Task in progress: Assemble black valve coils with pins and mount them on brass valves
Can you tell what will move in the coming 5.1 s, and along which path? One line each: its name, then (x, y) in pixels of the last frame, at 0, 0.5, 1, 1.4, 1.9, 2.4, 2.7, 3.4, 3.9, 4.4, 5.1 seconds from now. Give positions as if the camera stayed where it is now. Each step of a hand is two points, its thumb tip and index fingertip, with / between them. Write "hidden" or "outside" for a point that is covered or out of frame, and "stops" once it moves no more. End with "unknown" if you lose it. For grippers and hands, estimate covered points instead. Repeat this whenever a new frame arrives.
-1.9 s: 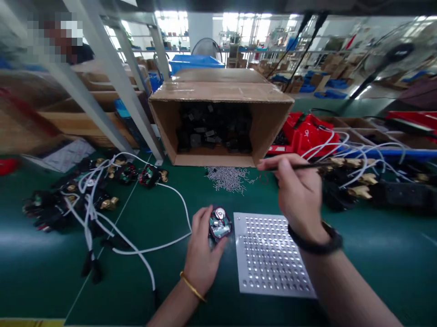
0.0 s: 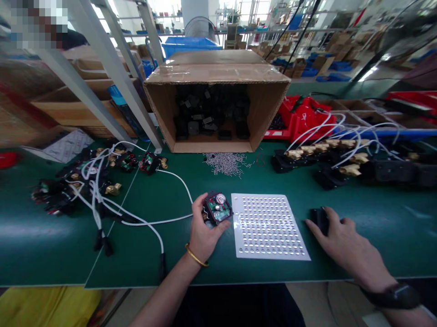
black valve body with brass fitting and white cable: (218, 209) (237, 225) (238, 226) (218, 218) (218, 222) (217, 223) (217, 222) (215, 218) (215, 197) (219, 207) (219, 207)
black plastic cover: (293, 220) (255, 218) (249, 222) (230, 214) (226, 215) (225, 214) (224, 214) (223, 210) (214, 209) (217, 218) (217, 218)
black tweezers: hidden hidden hidden (246, 213) (246, 215) (245, 217) (245, 217) (243, 214) (251, 191) (258, 174) (248, 186)
left hand: (228, 221)/(208, 196) (245, 244)/(232, 205) (247, 242)/(235, 207) (237, 232)/(221, 203) (218, 201)/(222, 195) (217, 200)/(222, 201) (214, 201)/(220, 201) (213, 198)/(219, 196) (192, 184)/(190, 171) (216, 168)/(213, 168) (200, 163)/(199, 161)

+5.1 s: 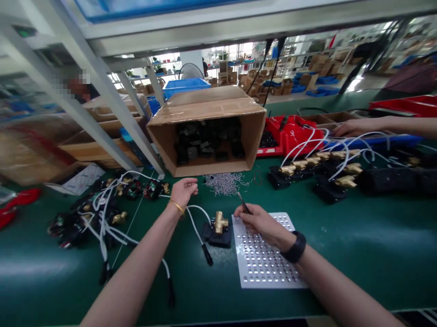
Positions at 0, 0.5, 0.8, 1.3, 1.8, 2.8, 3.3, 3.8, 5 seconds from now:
black tweezers: (244, 205) (233, 225) (237, 222) (237, 227) (240, 232) (231, 224) (252, 185) (254, 206) hidden
left hand: (198, 186)/(197, 185) (191, 218)/(190, 215) (206, 217)/(204, 217) (208, 222)/(210, 222) (208, 222)/(209, 223) (205, 224)/(207, 226) (202, 226)/(208, 230) (196, 237)/(208, 227) (203, 261)/(206, 262)
right hand: (239, 210)/(235, 212) (233, 224)/(228, 226) (232, 225)/(228, 228) (234, 227)/(228, 224) (232, 232)/(225, 224) (230, 224)/(223, 223) (246, 192)/(245, 187) (244, 209)/(241, 212) (226, 247)/(221, 222)

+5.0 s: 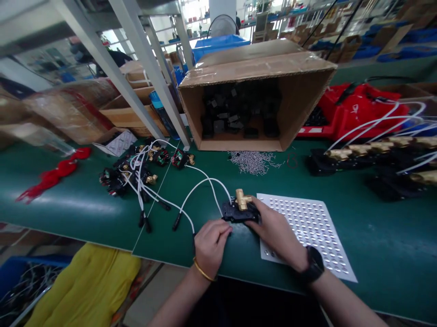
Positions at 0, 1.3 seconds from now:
left hand: (227, 228)/(230, 229) (207, 181)/(213, 182)

